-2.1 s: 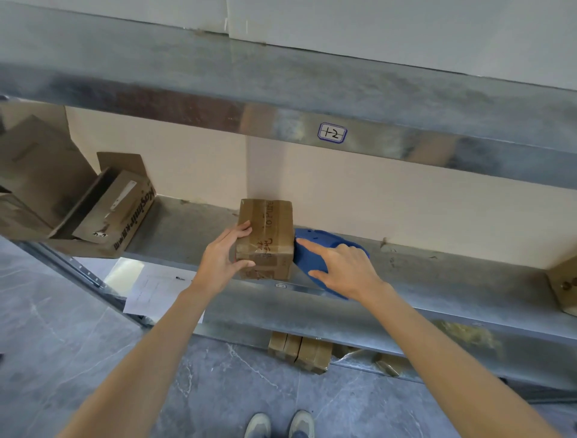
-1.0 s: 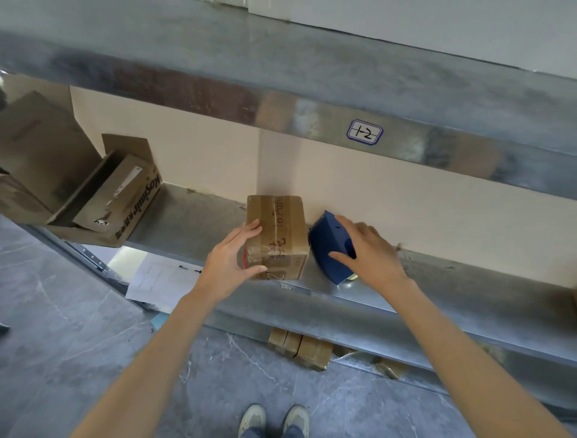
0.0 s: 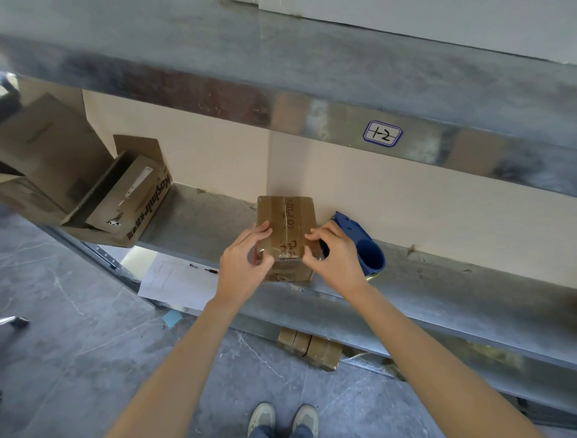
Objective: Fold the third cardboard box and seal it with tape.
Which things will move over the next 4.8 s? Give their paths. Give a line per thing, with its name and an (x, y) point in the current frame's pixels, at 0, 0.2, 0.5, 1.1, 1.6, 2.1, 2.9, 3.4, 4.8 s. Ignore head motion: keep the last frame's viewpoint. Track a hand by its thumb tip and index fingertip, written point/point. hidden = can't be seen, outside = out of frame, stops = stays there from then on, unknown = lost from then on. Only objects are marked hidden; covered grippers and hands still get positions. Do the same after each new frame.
left hand: (263, 254)/(271, 233) (257, 251)/(269, 230) (253, 250)/(270, 231) (250, 254)/(269, 230) (255, 245)/(269, 230) (278, 261)/(271, 229) (262, 262)/(270, 229) (258, 261)/(270, 230) (271, 262)/(263, 235)
right hand: (306, 249)/(309, 241) (314, 244)/(308, 239) (317, 244)/(308, 236) (321, 248)/(308, 234) (320, 244)/(308, 235) (310, 270)/(305, 237) (317, 253)/(307, 237) (317, 257)/(307, 239) (305, 234)/(307, 217)

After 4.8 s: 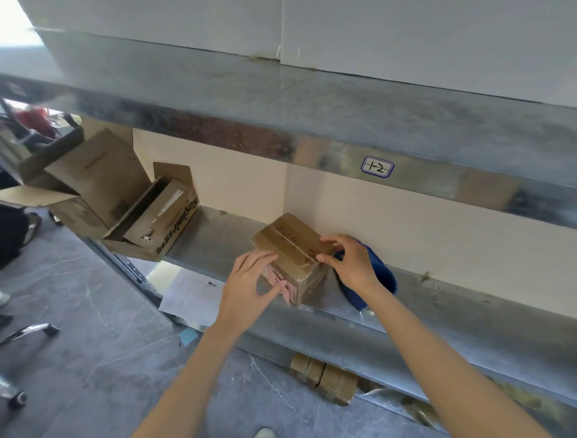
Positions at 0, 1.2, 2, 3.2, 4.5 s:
small taped cardboard box with pink label: (291, 256) (293, 258) (298, 261) (296, 259) (472, 262)
left hand: (283, 280)/(277, 254) (264, 262)/(261, 237) (283, 251)/(273, 221) (269, 269)/(264, 223) (449, 281)/(453, 218)
right hand: (317, 256)/(320, 239) (291, 275)/(314, 237) (288, 249)/(310, 229) (286, 251)/(318, 230) (486, 293)/(549, 259)

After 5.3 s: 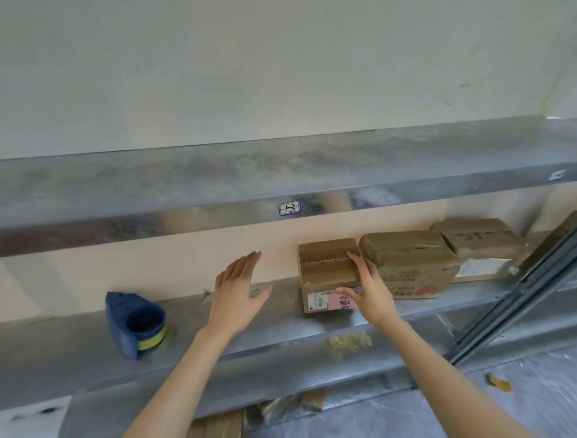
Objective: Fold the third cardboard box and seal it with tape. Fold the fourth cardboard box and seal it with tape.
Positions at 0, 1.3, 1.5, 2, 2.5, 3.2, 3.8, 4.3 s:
left hand: (271, 285)/(257, 253) (221, 281)/(205, 259) (156, 300)/(138, 275) outside outside outside outside outside
right hand: (337, 288)/(351, 253) (291, 259)/(298, 231) (233, 265)/(241, 235) (13, 331)/(33, 285) outside outside outside outside

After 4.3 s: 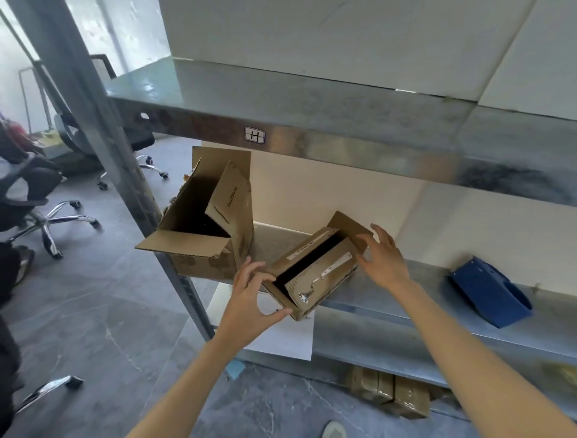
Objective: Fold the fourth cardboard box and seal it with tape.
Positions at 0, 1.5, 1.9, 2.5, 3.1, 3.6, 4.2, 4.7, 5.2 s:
long cardboard box with black lettering: (313, 269) (376, 279) (375, 281) (380, 278) (384, 277) (379, 280) (376, 280) (377, 281) (390, 284)
left hand: (291, 308)/(276, 281) (362, 275)/(356, 238) (364, 272)/(360, 249) (367, 260)/(362, 246) (372, 284)/(366, 246) (377, 286)/(368, 258) (353, 278)/(354, 256) (367, 278)/(363, 257) (384, 280)/(377, 260)
right hand: (356, 252)/(358, 237) (440, 272)/(435, 261) (430, 274)/(428, 274) (432, 272)/(442, 280) (430, 261)/(425, 246) (426, 263)/(416, 251) (422, 283)/(417, 261) (416, 278)/(413, 264) (453, 269)/(453, 257)

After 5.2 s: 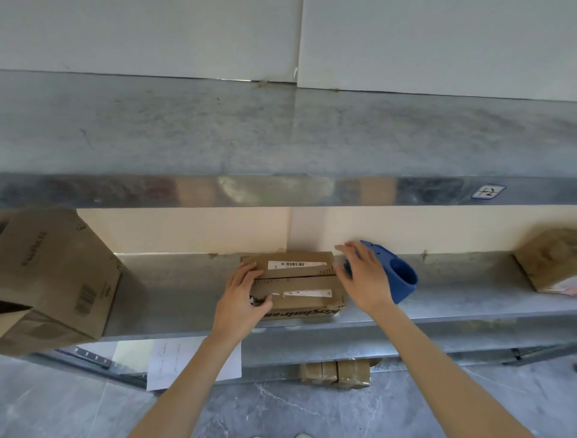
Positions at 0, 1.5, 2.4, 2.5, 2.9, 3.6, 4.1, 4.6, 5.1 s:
blue tape dispenser: (392, 272) (381, 272) (377, 274) (379, 275) (378, 255) (307, 277) (293, 276) (296, 284) (306, 288)
long cardboard box with black lettering: (294, 284) (314, 282) (312, 283) (312, 284) (305, 281) (284, 292) (271, 297) (272, 310) (272, 310)
left hand: (270, 293)/(263, 270) (282, 290)/(274, 268) (281, 290)/(273, 268) (282, 290)/(273, 268) (273, 292)/(268, 273) (277, 308)/(266, 274) (259, 293)/(255, 266) (258, 262)/(272, 247) (270, 266)/(287, 249)
right hand: (338, 262)/(339, 249) (369, 282)/(364, 239) (367, 284)/(369, 242) (368, 284)/(366, 247) (369, 264)/(359, 240) (307, 279)/(291, 257) (287, 277)/(277, 250) (294, 286)/(276, 258) (302, 289)/(284, 257)

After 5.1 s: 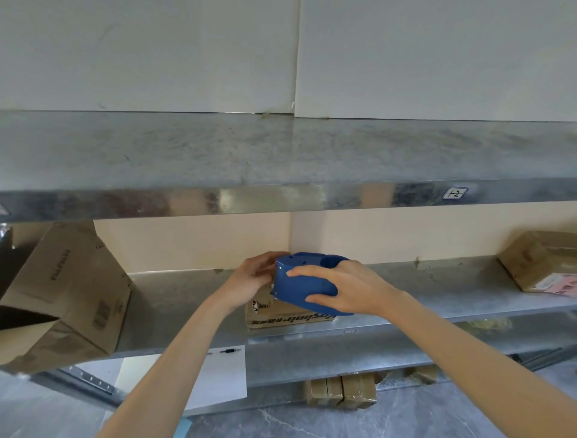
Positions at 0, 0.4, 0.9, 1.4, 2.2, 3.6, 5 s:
left hand: (275, 274)/(290, 258) (274, 280)/(292, 269) (292, 292)/(292, 272) (287, 291)/(287, 279) (277, 292)/(276, 286) (269, 277)/(257, 265) (290, 294)/(291, 292)
right hand: (307, 290)/(288, 262) (308, 296)/(290, 267) (309, 279)/(301, 252) (306, 282)/(299, 255) (304, 285)/(297, 257) (316, 279)/(308, 252) (309, 277)/(305, 250)

